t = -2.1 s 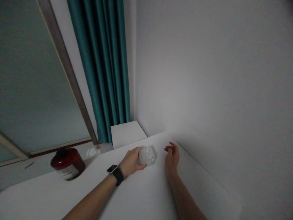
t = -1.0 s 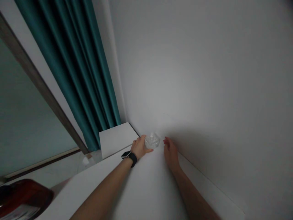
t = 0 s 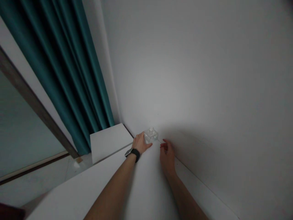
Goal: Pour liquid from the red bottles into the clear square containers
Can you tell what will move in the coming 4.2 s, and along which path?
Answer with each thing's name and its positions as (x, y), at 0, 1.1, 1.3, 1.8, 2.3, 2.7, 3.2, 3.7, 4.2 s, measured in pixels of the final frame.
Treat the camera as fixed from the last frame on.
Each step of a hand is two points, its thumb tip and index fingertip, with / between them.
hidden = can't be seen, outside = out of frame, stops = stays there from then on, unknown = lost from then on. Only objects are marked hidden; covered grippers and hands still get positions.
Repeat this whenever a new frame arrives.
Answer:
left hand: (151, 144)/(146, 134) (150, 145)/(145, 132) (149, 149)/(148, 145) (139, 170)/(138, 168) (105, 205)/(109, 198) outside unknown
right hand: (162, 147)/(162, 140) (161, 147)/(160, 139) (161, 146)/(159, 140) (161, 148)/(158, 145) (135, 180)/(132, 173) outside unknown

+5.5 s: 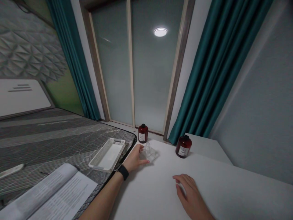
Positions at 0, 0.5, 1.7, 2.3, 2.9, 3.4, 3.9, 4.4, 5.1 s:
clear square pump container: (150, 155) (153, 159) (163, 176) (189, 190) (203, 193) (200, 198) (201, 200) (197, 205) (196, 207)
red bottle with white label: (143, 134) (143, 134) (148, 144) (165, 161) (174, 170) (174, 169) (170, 161) stops
white pump head with tube: (148, 148) (153, 151) (164, 166) (189, 177) (202, 179) (199, 183) (203, 180) (195, 189) (193, 191)
left hand: (148, 160)/(145, 150) (145, 156)/(146, 156) (152, 143)/(147, 136) (170, 161)/(167, 150) (177, 172)/(174, 156) (178, 170)/(173, 155) (171, 160)/(164, 147) (188, 190)/(186, 174) (199, 200)/(200, 200)
right hand: (177, 184)/(173, 179) (153, 164)/(157, 149) (167, 183)/(166, 165) (192, 197)/(191, 174) (205, 199)/(206, 178) (204, 206)/(202, 183) (212, 205)/(204, 182) (200, 214)/(200, 182) (193, 215)/(197, 181)

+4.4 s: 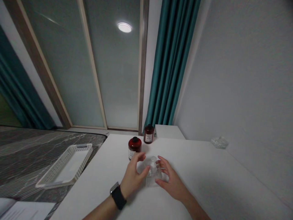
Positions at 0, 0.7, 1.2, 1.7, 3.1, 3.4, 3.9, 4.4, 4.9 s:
left hand: (147, 165)/(146, 155) (153, 169)/(156, 169) (155, 171)/(151, 168) (151, 181)/(150, 165) stops
right hand: (157, 180)/(157, 158) (153, 183)/(156, 157) (153, 184)/(157, 156) (153, 173)/(156, 153) (153, 173)/(154, 153) (154, 172)/(154, 154) (152, 170)/(157, 150) (153, 170)/(155, 152) (154, 167)/(154, 155)

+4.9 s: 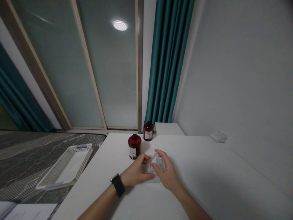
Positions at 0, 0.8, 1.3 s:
white pump head with tube: (156, 158) (167, 154) (167, 154)
right hand: (154, 163)/(155, 151) (167, 152)/(170, 145) (167, 151)/(170, 146)

